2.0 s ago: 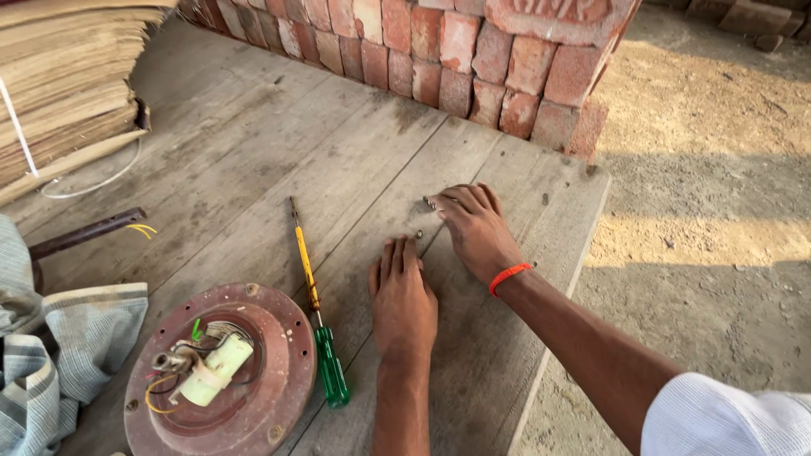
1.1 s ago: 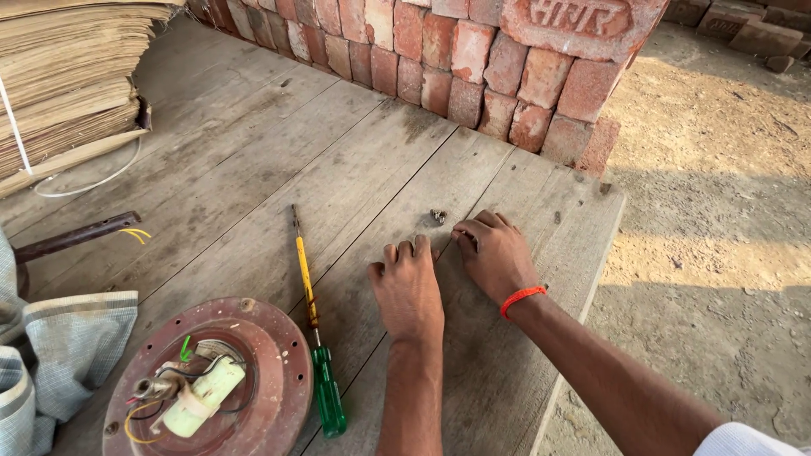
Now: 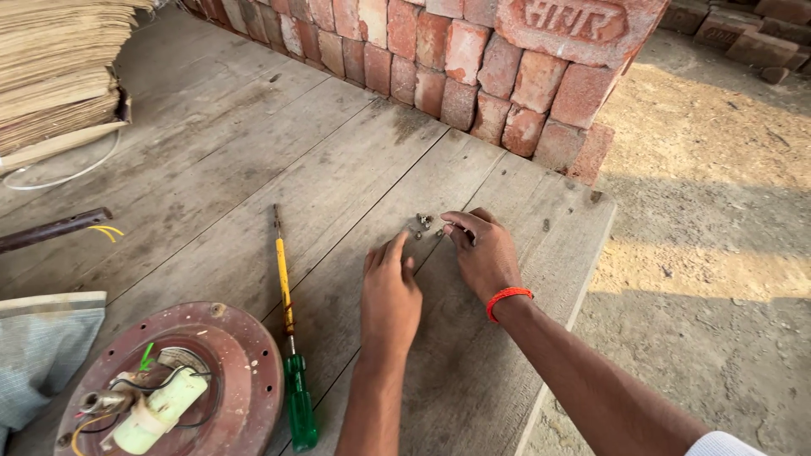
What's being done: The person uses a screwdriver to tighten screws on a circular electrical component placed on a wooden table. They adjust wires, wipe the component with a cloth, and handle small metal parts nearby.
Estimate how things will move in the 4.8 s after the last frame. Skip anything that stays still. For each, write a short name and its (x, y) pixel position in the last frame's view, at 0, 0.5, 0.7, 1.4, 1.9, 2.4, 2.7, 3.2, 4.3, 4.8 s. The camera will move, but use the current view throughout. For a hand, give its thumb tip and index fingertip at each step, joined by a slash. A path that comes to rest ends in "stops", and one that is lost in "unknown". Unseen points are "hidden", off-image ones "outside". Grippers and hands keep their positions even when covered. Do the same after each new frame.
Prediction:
left hand: (410, 261)/(405, 234) (413, 287)/(415, 252) (414, 285)/(416, 252) (416, 282)/(410, 249) (415, 281)/(408, 248) (416, 281)/(409, 247) (415, 278)/(408, 246) (421, 267)/(412, 249) (423, 263)/(407, 242) (420, 264)/(406, 243)
right hand: (447, 227)/(444, 218) (435, 213)/(433, 208) (432, 217)/(432, 213) (440, 218)/(437, 214) (451, 224)/(425, 215) (450, 215)/(433, 209) (455, 217)/(432, 209) (451, 214)/(434, 208) (452, 215)/(437, 212) (457, 220)/(435, 204)

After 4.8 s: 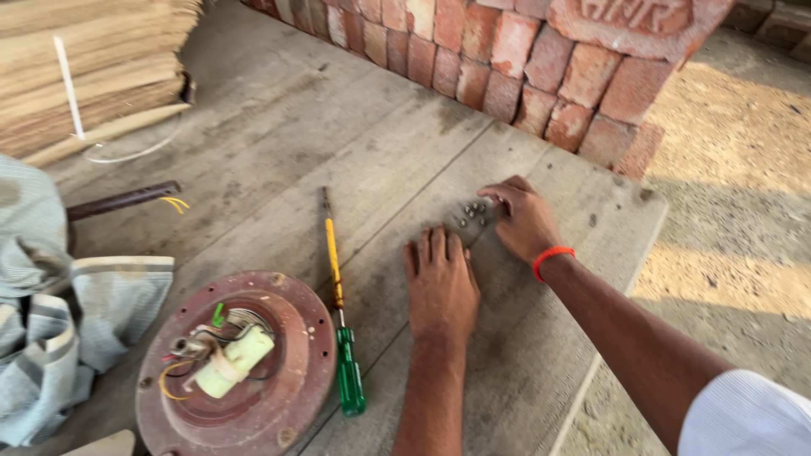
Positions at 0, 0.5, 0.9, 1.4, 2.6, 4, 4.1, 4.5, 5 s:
left hand: (466, 255)/(451, 234) (472, 258)/(461, 230) (474, 258)/(465, 227) (472, 258)/(465, 226) (472, 259)/(465, 228) (474, 259)/(466, 231) (474, 259)/(467, 230) (469, 259)/(460, 231) (454, 263)/(444, 244)
right hand: (502, 213)/(481, 197) (499, 214)/(475, 206) (495, 213)/(475, 206) (509, 214)/(496, 210) (480, 226)/(481, 220) (482, 226)/(484, 224) (482, 225)/(484, 223) (478, 221)/(493, 221) (478, 225)/(497, 237)

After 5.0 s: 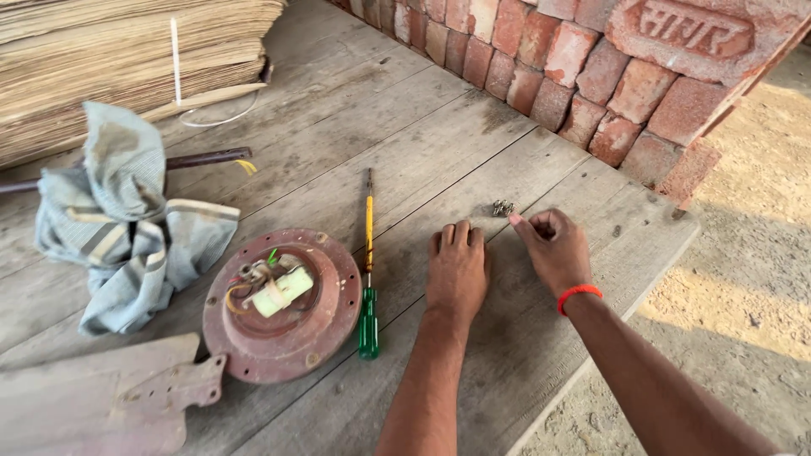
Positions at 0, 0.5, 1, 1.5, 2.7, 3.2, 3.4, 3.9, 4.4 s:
round maroon fan motor with capacitor and wires: (283, 304) (283, 304) (302, 296) (311, 295) (302, 298) stops
left hand: (485, 251)/(478, 233) (384, 279)/(395, 254) (274, 290)/(266, 254) (275, 289)/(274, 263) (252, 286)/(271, 264) (251, 311)/(268, 295) (246, 300)/(244, 287) (242, 285)/(250, 298) (279, 298)/(270, 262)
right hand: (512, 219)/(529, 234) (468, 268)/(476, 267) (261, 313)/(287, 255) (315, 278)/(325, 251) (294, 300)/(295, 279) (304, 292)/(318, 263) (288, 306)/(305, 278) (303, 308)/(300, 282) (386, 307)/(383, 281)

